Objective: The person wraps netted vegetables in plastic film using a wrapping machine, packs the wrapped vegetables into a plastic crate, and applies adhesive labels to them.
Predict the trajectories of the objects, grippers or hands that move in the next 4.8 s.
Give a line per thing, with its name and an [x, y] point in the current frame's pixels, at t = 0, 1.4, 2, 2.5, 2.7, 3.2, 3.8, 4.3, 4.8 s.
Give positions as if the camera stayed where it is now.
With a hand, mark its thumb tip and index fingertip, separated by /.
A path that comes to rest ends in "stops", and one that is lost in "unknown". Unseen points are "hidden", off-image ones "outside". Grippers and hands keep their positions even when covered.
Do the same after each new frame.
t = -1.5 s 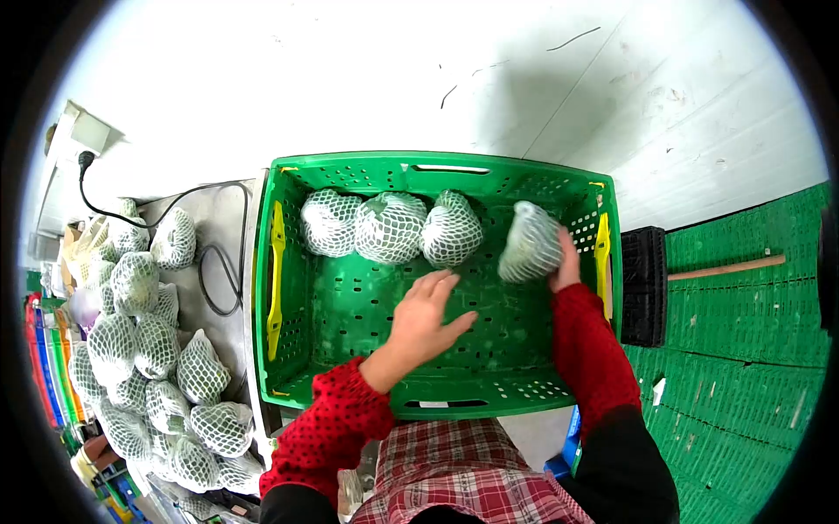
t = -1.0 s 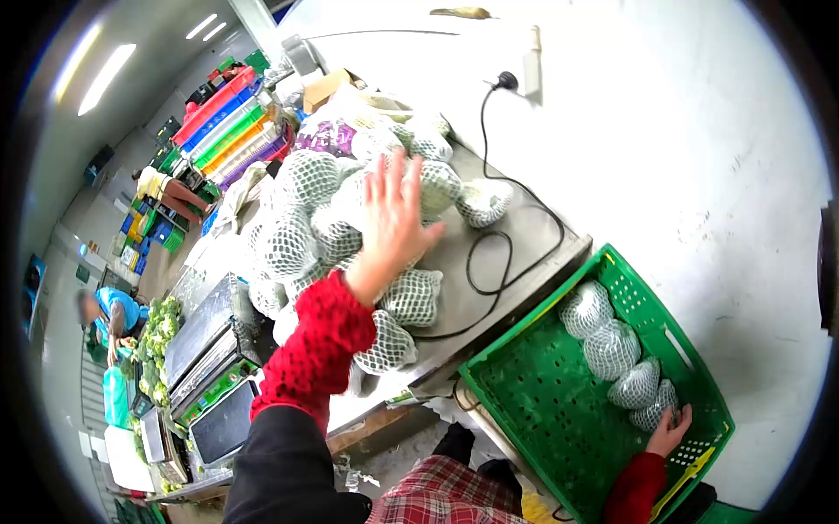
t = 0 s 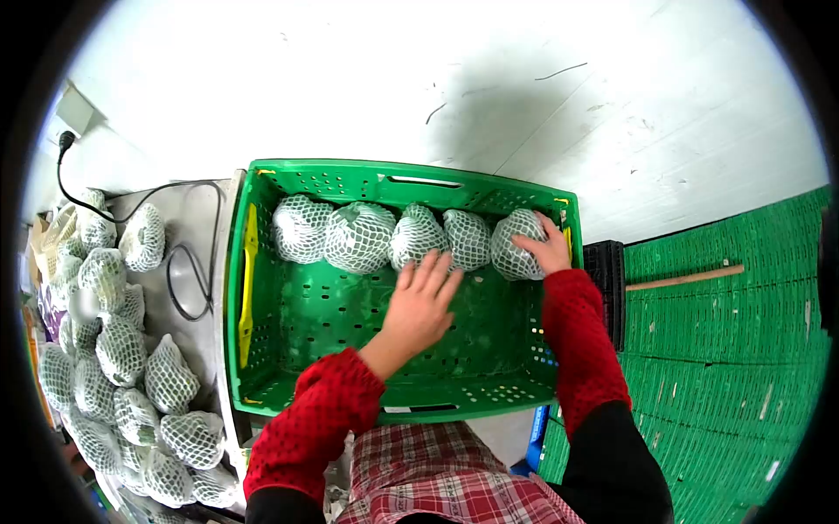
vegetable in white foam net: hidden [161, 485] [178, 474] [308, 364] [304, 363] [293, 362] stops
vegetable in white foam net: hidden [135, 411] [321, 299] [356, 354] [363, 356] [350, 362] stops
vegetable in white foam net: hidden hidden hidden hidden hidden [86, 433] [107, 453] [392, 347] [402, 359]
vegetable in white foam net: hidden hidden hidden [124, 349] [124, 349] [124, 349] [212, 355] [496, 340] [466, 360]
left hand: [450, 314]/[458, 269] [180, 475]/[141, 485] [221, 475]/[148, 444] [305, 381]/[296, 335] [316, 376]/[306, 348] [105, 429]/[73, 434] [121, 487]/[104, 454] [412, 374]/[402, 318] [354, 397]/[316, 356]
right hand: [517, 237]/[535, 212] [147, 436]/[113, 393] [361, 286]/[342, 279] [367, 371]/[383, 350] [375, 366]/[377, 337] [148, 377]/[126, 328] [224, 369]/[217, 307] [489, 367]/[504, 315] [473, 367]/[469, 326]

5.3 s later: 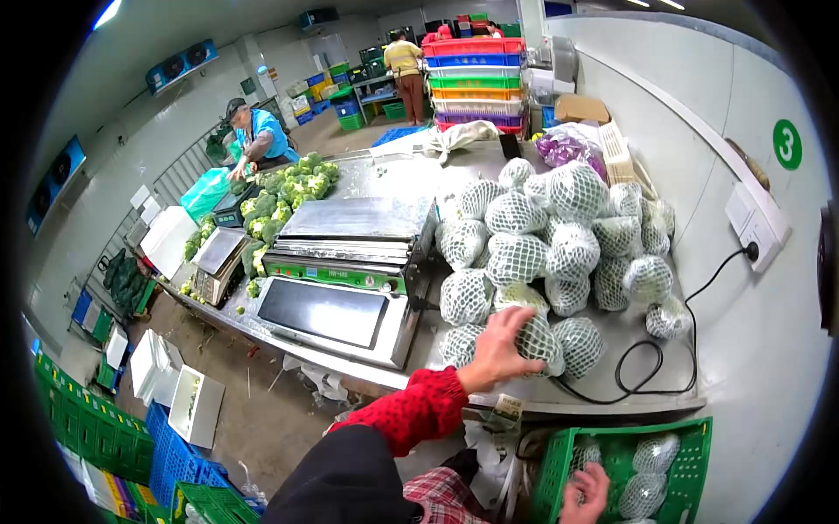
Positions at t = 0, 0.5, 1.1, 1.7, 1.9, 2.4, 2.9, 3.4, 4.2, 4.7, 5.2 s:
vegetable in white foam net: [535, 343] outside outside stops
pale vegetable in white foam net: [520, 300] [520, 300] [520, 300] [520, 300] [520, 300] [520, 300] [520, 300] [520, 300] [515, 304] [525, 335] [543, 349]
strip of adhesive labels: [505, 409] [505, 409] [505, 409] [505, 409] [505, 409] [508, 486] [501, 519] [528, 502] [493, 429] [495, 427] [509, 420]
green and white label: hidden hidden hidden hidden hidden [536, 474] [610, 468] [568, 448] hidden hidden hidden
left hand: [539, 364]/[531, 308] outside/[621, 501] outside outside [514, 446]/[508, 436] [511, 483]/[498, 487] outside/[518, 523] [533, 506]/[541, 499] [492, 426]/[499, 416] [496, 424]/[504, 414] [514, 419]/[521, 408]
right hand: [579, 474]/[586, 458] outside outside outside outside [534, 485]/[561, 465] [615, 463]/[621, 459] [577, 455]/[585, 442] [520, 335]/[507, 301] [544, 317]/[544, 322] [531, 407]/[535, 390]

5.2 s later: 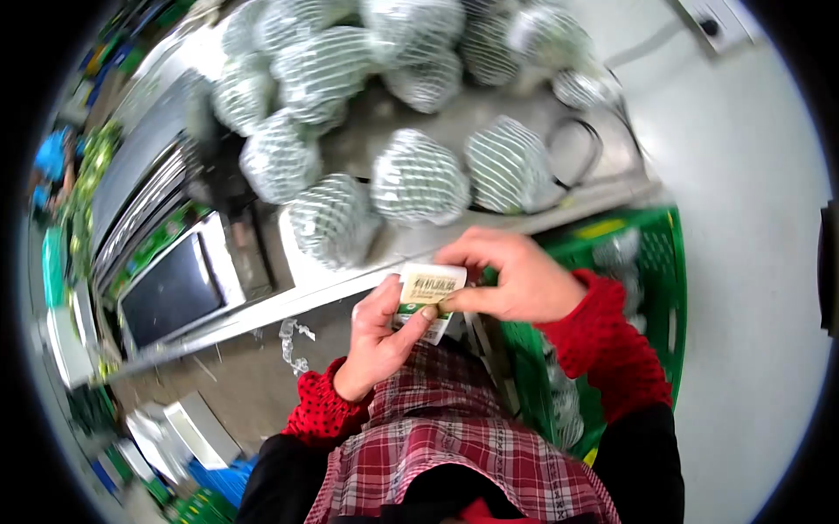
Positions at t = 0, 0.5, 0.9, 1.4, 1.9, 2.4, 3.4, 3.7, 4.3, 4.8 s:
strip of adhesive labels: [427, 300] [497, 398] [515, 400] [518, 385] [537, 424] [520, 409] [523, 449] [542, 418] [548, 451] [548, 443]
green and white label: hidden hidden [602, 388] [555, 332] [562, 331] stops
green and white label: hidden hidden hidden hidden hidden hidden [601, 426] [583, 416] stops
left hand: [432, 313]/[434, 291] [513, 408]/[520, 398] [523, 425]/[524, 412] [531, 404]/[543, 393] [561, 444]/[573, 436] [532, 438]/[540, 427] [527, 467]/[533, 458] [546, 447]/[559, 433] [555, 474]/[578, 454] [549, 457]/[560, 448]
right hand: [449, 300]/[441, 263] [558, 392]/[563, 370] [607, 392]/[609, 385] [545, 346]/[566, 321] [566, 432]/[573, 422] [581, 379]/[601, 373] [603, 424]/[606, 420] [571, 419]/[587, 405] [582, 458]/[589, 450] [571, 439]/[591, 427]

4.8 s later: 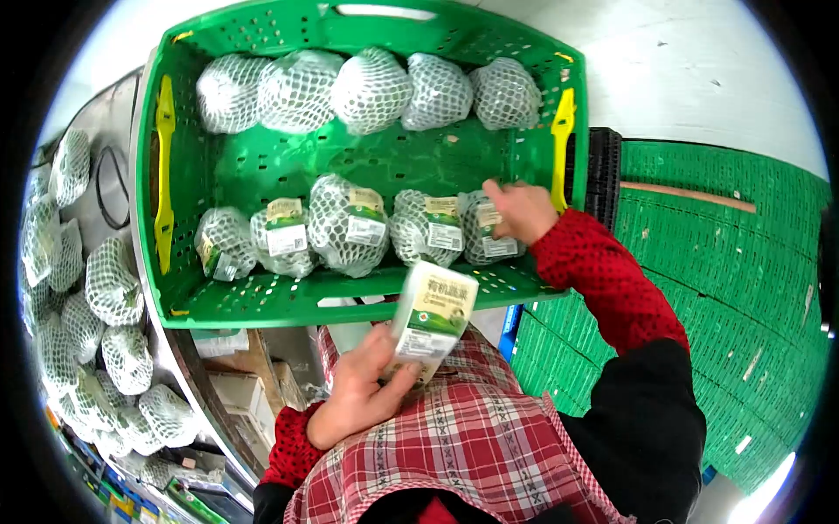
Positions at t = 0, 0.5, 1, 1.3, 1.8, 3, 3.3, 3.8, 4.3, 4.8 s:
strip of adhesive labels: [430, 318] [417, 315] [466, 302] [414, 274] [406, 255] [288, 267] [318, 238] [385, 290] [342, 289] [319, 314]
green and white label: hidden [439, 305] [504, 117] [499, 112] hidden [506, 98] stops
green and white label: hidden hidden hidden hidden [459, 123] [448, 102] stops
green and white label: hidden hidden hidden hidden hidden hidden [322, 250] [387, 177] [384, 105] [383, 102]
left hand: [416, 365]/[416, 339] [418, 346]/[409, 321] [457, 346]/[448, 329] [424, 317]/[422, 290] [411, 302]/[410, 268] [265, 219]/[262, 233] [324, 256]/[312, 239] [383, 327]/[367, 328] [345, 323]/[336, 298] [339, 335]/[322, 314]
right hand: [500, 232]/[497, 197] [450, 306]/[435, 273] [504, 121]/[501, 89] [503, 107]/[493, 86] [463, 135]/[454, 100] [371, 174]/[393, 133] [329, 193]/[337, 177] [410, 147]/[415, 136] [381, 119]/[393, 79] [322, 292]/[312, 277]

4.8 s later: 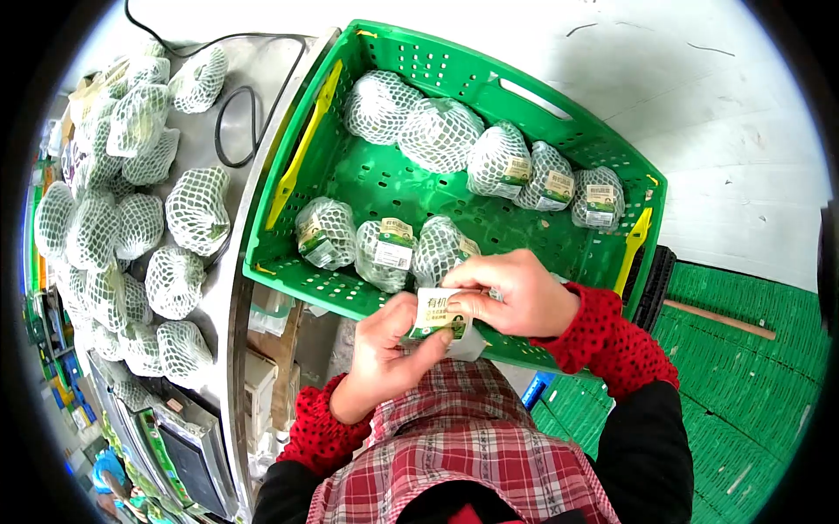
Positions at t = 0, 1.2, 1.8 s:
strip of adhesive labels: [443, 321] [336, 253] [333, 276]
green and white label: [442, 314] [420, 141] [420, 141]
left hand: [450, 343]/[444, 322] [347, 314]/[343, 290] [340, 290]/[332, 276]
right hand: [455, 304]/[452, 290] [359, 246]/[348, 220] [332, 261]/[334, 248]

